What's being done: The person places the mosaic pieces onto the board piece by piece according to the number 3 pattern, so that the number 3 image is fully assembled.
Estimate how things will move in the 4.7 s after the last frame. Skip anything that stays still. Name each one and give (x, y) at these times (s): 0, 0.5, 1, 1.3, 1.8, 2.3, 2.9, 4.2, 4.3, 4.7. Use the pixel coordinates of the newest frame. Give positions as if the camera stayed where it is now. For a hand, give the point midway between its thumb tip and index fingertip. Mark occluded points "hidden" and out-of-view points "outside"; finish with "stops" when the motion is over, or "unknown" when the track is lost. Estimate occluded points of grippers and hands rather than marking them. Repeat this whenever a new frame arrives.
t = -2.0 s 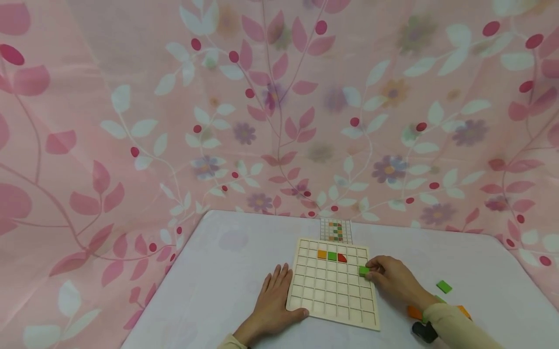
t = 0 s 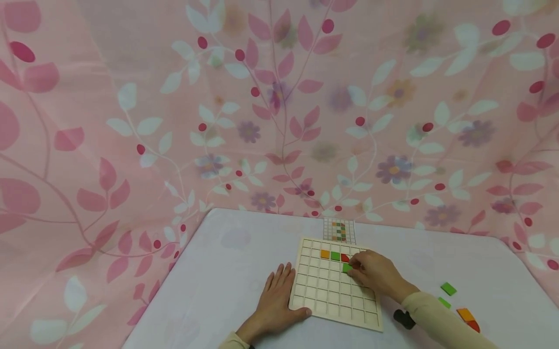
right hand: (348, 273) (347, 272) (347, 272) (347, 272) (347, 272) (347, 271) (355, 271) (432, 291) stops

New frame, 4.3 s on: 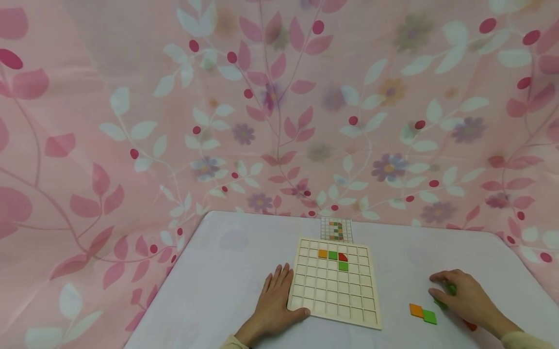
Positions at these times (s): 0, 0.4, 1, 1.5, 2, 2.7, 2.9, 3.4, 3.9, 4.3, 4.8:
green square tile: (452, 289) (452, 289) (452, 289) (453, 289) (455, 290) (440, 294) (439, 292) (433, 290) stops
orange square tile: (417, 310) (417, 310) (417, 310) (417, 310) (417, 310) (417, 310) (417, 310) (417, 310) (416, 309) (416, 309) (410, 300)
right hand: (430, 288) (430, 287) (452, 294) (456, 295) (457, 292) (442, 294) (440, 293) (425, 308) (413, 313) (414, 316) (410, 306)

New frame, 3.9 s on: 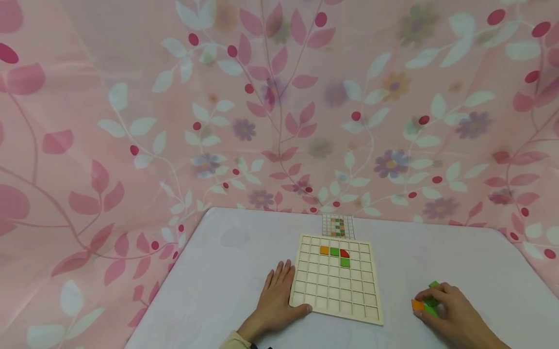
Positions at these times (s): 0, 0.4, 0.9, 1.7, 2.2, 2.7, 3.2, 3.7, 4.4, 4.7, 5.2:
orange square tile: (418, 305) (418, 306) (412, 297) (377, 275) (361, 269) (351, 273) (346, 272) stops
right hand: (415, 310) (416, 312) (412, 303) (377, 278) (359, 274) (349, 276) (345, 276) (345, 277) (344, 277) (344, 277) (347, 274)

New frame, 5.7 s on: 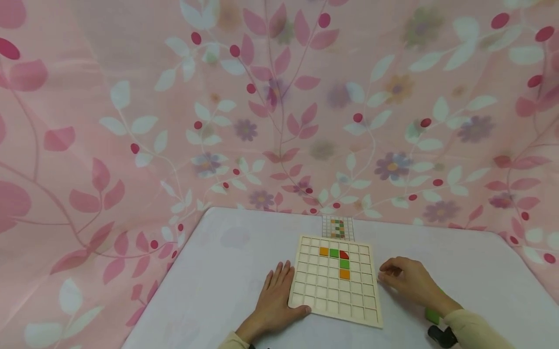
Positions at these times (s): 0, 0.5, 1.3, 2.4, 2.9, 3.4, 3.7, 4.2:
green square tile: (436, 290) (436, 290) (438, 295) (433, 290) (416, 284) (392, 279) (379, 277) (366, 269)
right hand: (379, 277) (414, 282) (440, 299) (437, 291) (420, 287) (395, 282) (381, 280) (368, 273)

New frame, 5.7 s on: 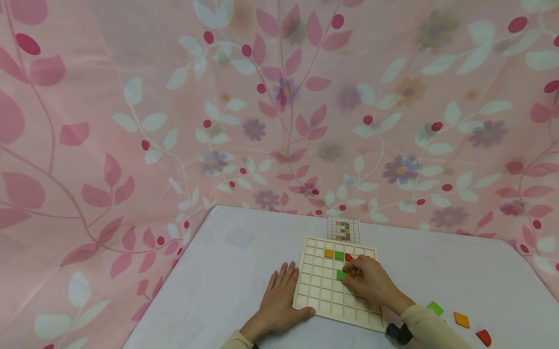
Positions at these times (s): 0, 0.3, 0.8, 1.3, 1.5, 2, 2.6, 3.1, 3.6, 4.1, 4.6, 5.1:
green square tile: (435, 307) (435, 307) (435, 307) (435, 307) (435, 307) (435, 307) (435, 307) (435, 307) (435, 307) (435, 307) (440, 316) (443, 319)
right hand: (342, 279) (340, 278) (338, 278) (338, 278) (338, 278) (338, 278) (357, 277) (393, 286) (416, 301) (424, 314) (433, 322) (441, 321)

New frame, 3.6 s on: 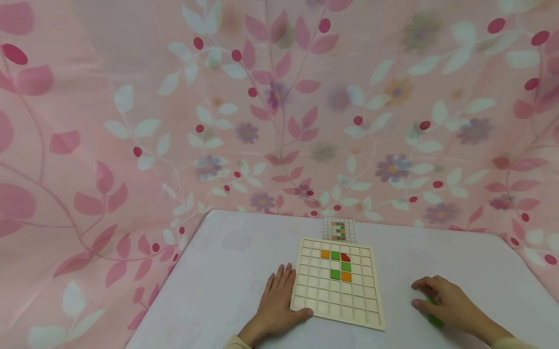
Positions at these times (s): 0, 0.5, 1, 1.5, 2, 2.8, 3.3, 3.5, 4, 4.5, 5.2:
green square tile: (431, 304) (431, 304) (435, 312) (437, 314) (434, 314) (420, 306) (395, 293) (387, 290) (374, 287) (358, 280) (349, 285)
right hand: (412, 297) (420, 310) (429, 318) (437, 316) (437, 316) (423, 309) (398, 298) (389, 295) (375, 290) (360, 284) (350, 290)

